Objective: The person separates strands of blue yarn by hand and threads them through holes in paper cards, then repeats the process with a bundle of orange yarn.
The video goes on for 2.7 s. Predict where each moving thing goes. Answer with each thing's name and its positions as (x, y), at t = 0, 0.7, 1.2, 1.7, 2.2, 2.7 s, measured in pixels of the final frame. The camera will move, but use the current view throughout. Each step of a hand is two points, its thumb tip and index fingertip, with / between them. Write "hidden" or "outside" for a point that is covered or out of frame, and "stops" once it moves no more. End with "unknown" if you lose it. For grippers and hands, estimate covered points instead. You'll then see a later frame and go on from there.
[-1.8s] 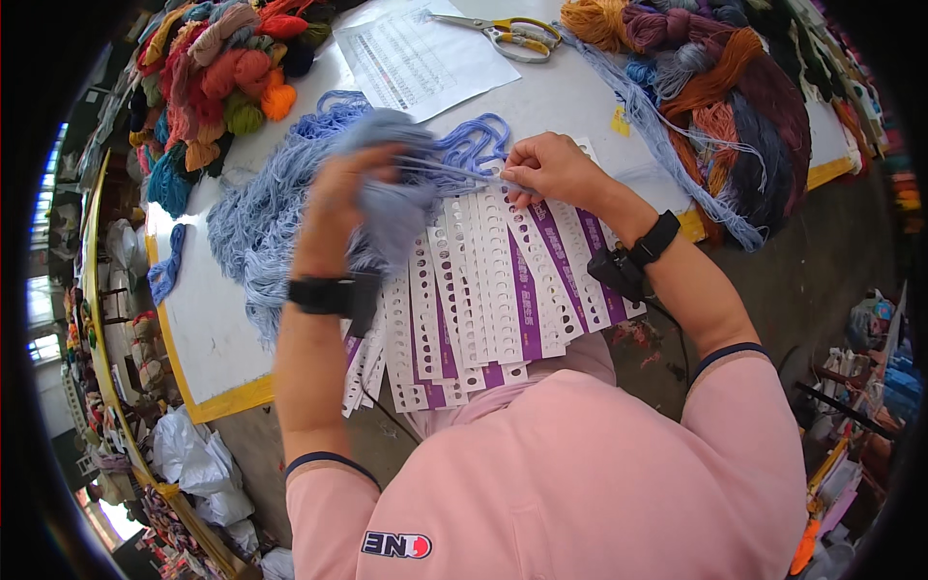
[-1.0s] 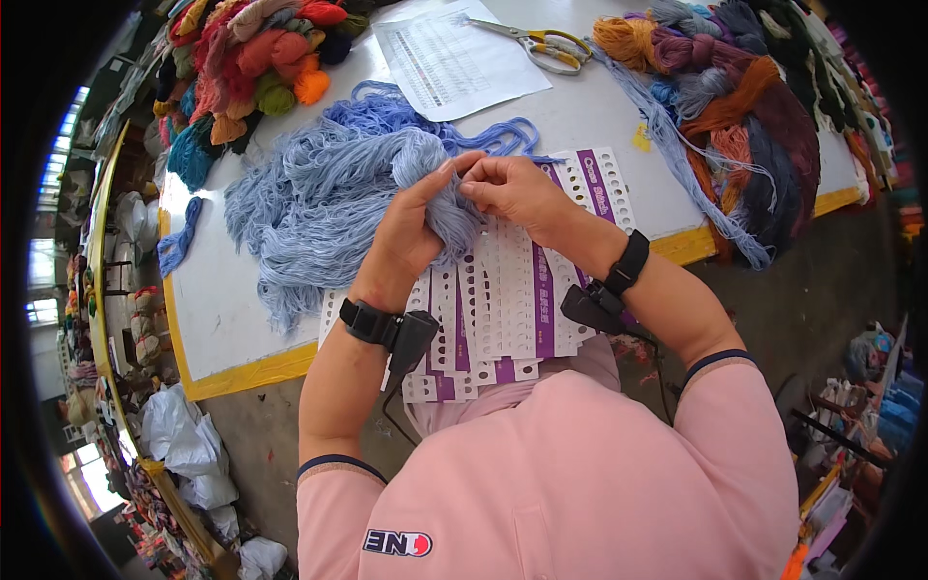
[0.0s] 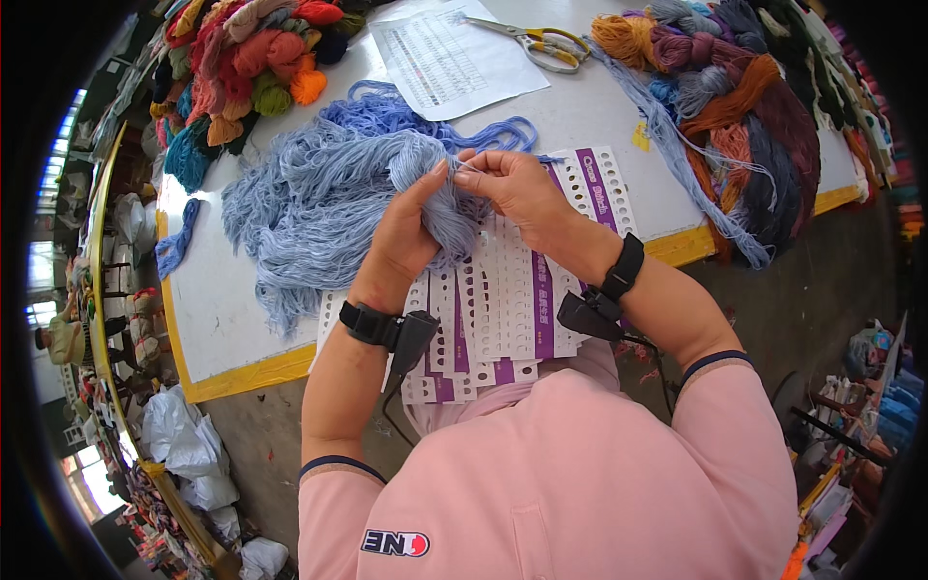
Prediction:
light blue yarn bundle: (348, 200) (318, 185) (371, 178) stops
fanned stack of white and purple punched cards: (502, 297) (502, 297) (502, 297) (523, 286) stops
left hand: (440, 165)/(470, 160) (250, 162)/(275, 134) (490, 155)/(503, 159) (537, 182)/(536, 186) (537, 178)/(541, 177) (526, 164)/(527, 167)
right hand: (459, 180)/(455, 176) (697, 102)/(696, 109) (585, 164)/(583, 178) (563, 165)/(559, 174) (546, 172)/(545, 169) (550, 162)/(557, 171)

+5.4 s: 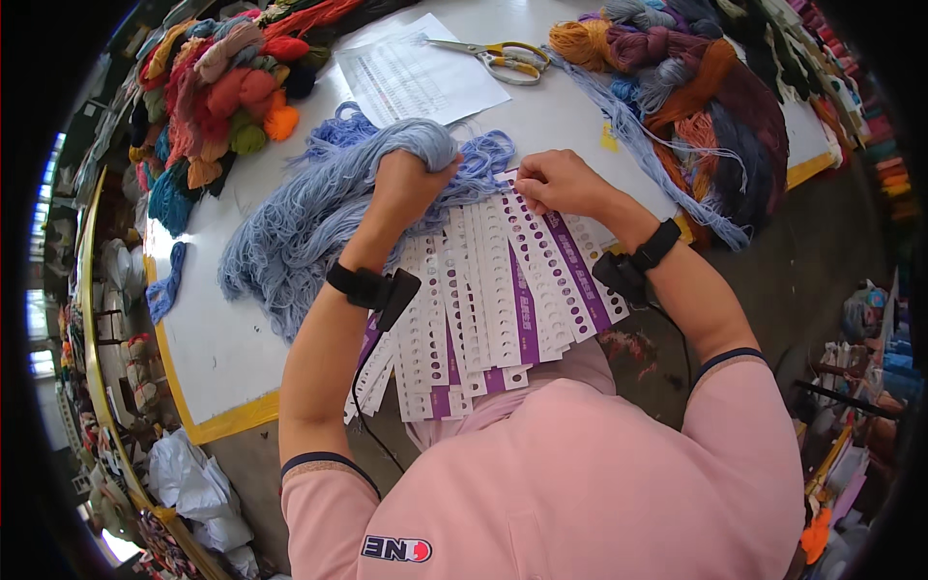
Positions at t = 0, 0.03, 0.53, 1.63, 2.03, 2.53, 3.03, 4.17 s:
light blue yarn bundle: (326, 203) (326, 203) (350, 195) (351, 186) (295, 187) (189, 299) (133, 398) (304, 529)
fanned stack of white and purple punched cards: (490, 297) (492, 296) (498, 298) (500, 293) (488, 295) (466, 304) (427, 325) (426, 307)
left hand: (459, 168)/(460, 154) (460, 172)/(461, 159) (487, 190)/(472, 174) (470, 181)/(461, 166) (279, 133)/(267, 130) unknown
right hand: (522, 185)/(526, 194) (522, 185)/(527, 195) (511, 194)/(513, 180) (525, 172)/(523, 175) (529, 176)/(526, 174) (535, 188)/(519, 168) (382, 332)/(343, 307) (288, 509)/(286, 502)

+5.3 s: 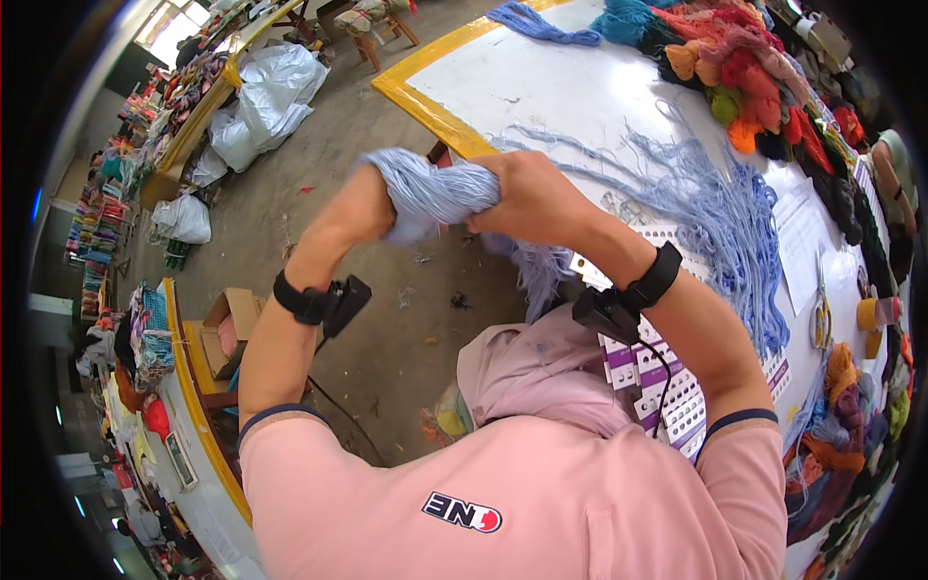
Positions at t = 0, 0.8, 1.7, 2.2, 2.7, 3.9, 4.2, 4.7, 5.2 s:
light blue yarn bundle: (442, 200) (398, 206) (575, 6) (589, 11) (583, 30) stops
rust orange yarn bundle: (835, 455) (835, 455) (835, 455) (835, 455) (835, 455) (797, 319) (754, 309) (735, 320) (742, 315)
left hand: (429, 202)/(434, 169) (293, 130)/(296, 99) (541, 54)/(542, 36) (551, 49)/(542, 28) (551, 60)/(541, 47) (821, 311)/(828, 310) (800, 262)/(807, 264) (771, 290)/(774, 283) (780, 281)/(791, 272)
right hand: (475, 224)/(469, 204) (453, 206)/(462, 224) (832, 269)/(826, 248) unknown

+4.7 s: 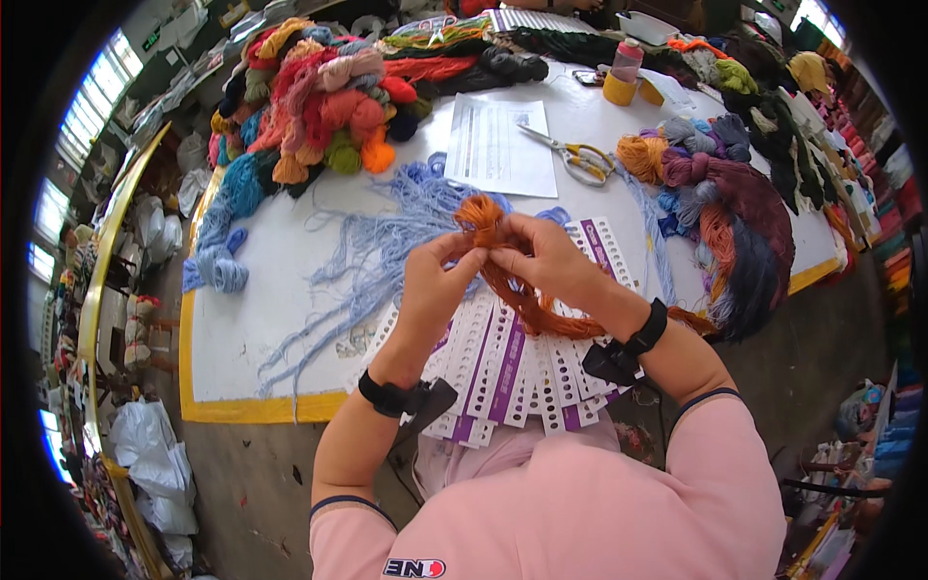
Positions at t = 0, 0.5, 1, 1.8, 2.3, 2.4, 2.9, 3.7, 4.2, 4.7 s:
rust orange yarn bundle: (510, 283) (505, 278) (505, 302) (504, 296) (504, 302) (504, 301) (498, 300) (506, 304) (509, 307) (515, 309)
left hand: (483, 254)/(483, 240) (471, 248)/(468, 231) (460, 258)/(462, 250) (457, 257)/(462, 256) (474, 268)/(471, 258) (475, 270)/(471, 257) (457, 257)/(461, 247) (468, 267)/(467, 268) stops
right hand: (494, 258)/(494, 251) (491, 253)/(486, 244) (487, 270)/(492, 263) (494, 254)/(490, 249) (491, 272)/(498, 256) (491, 269)/(499, 254) (493, 271)/(492, 249) (504, 267)/(498, 256) (510, 272)/(509, 258) (509, 277)/(509, 258)

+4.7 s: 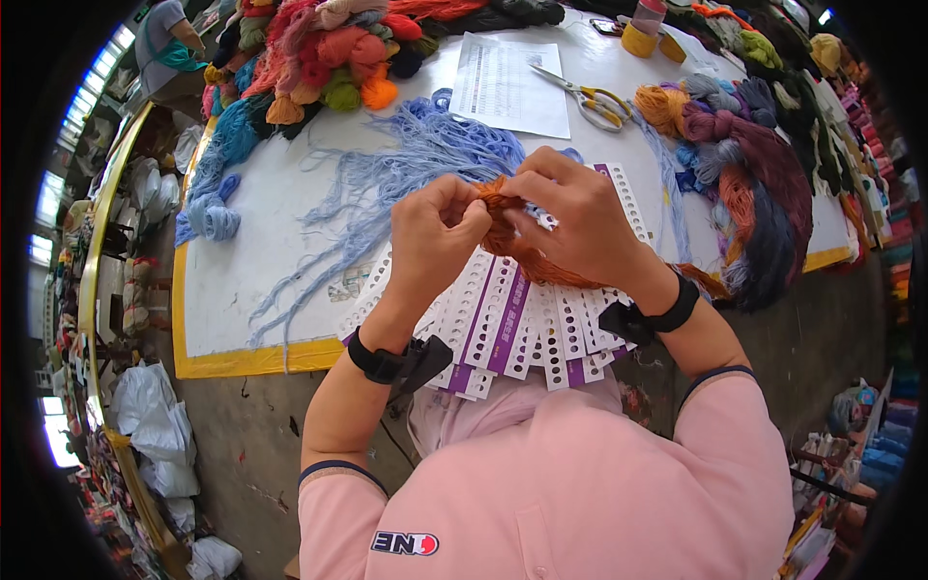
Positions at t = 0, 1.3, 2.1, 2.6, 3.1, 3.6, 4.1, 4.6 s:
rust orange yarn bundle: (522, 252) (554, 224) (517, 184) (471, 115) (159, 172) (273, 253) (268, 243) (256, 256)
fanned stack of white and purple punched cards: (510, 316) (510, 316) (510, 316) (510, 316) (510, 316) (456, 276) (453, 262) (485, 304)
loose blue yarn strands tied to cards: (420, 157) (420, 157) (420, 157) (420, 157) (420, 157) (420, 157) (418, 167) (443, 174)
left hand: (474, 204)/(477, 207) (524, 188)/(526, 143) (409, 116)/(437, 123) outside (126, 137)/(131, 115) (397, 263)/(388, 279) (345, 274)/(342, 284) (345, 259)/(343, 267)
right hand: (519, 213)/(520, 192) (528, 163)/(525, 165) (559, 158)/(557, 158) (601, 128)/(573, 92) (507, 261)/(485, 234) (458, 320)/(433, 274) (385, 315)/(364, 269) (575, 256)/(584, 219)

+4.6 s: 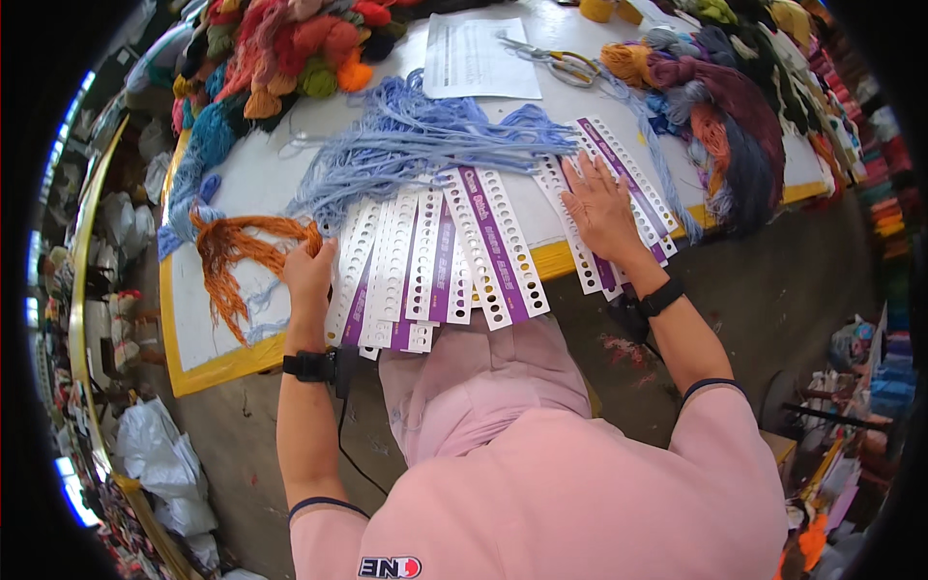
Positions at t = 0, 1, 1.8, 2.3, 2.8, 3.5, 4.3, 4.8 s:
fanned stack of white and purple punched cards: (486, 249) (424, 262) (469, 245) (481, 241) (466, 246) (474, 235) (462, 242) (462, 250)
loose blue yarn strands tied to cards: (420, 142) (385, 130) (410, 136) stops
left hand: (331, 239)/(329, 249) (332, 248)/(331, 258) (333, 245)/(334, 256) (332, 247)/(333, 256) (334, 247)/(332, 257) (335, 247)/(334, 258) (340, 245)/(339, 259) (366, 246)/(361, 258)
right hand: (562, 201)/(564, 166) (595, 40)/(557, 3) (555, 297)/(540, 249) (598, 215)/(598, 176) (502, 278)/(485, 227) (542, 267)/(531, 243) (457, 285)/(450, 241) (402, 296)/(370, 258)

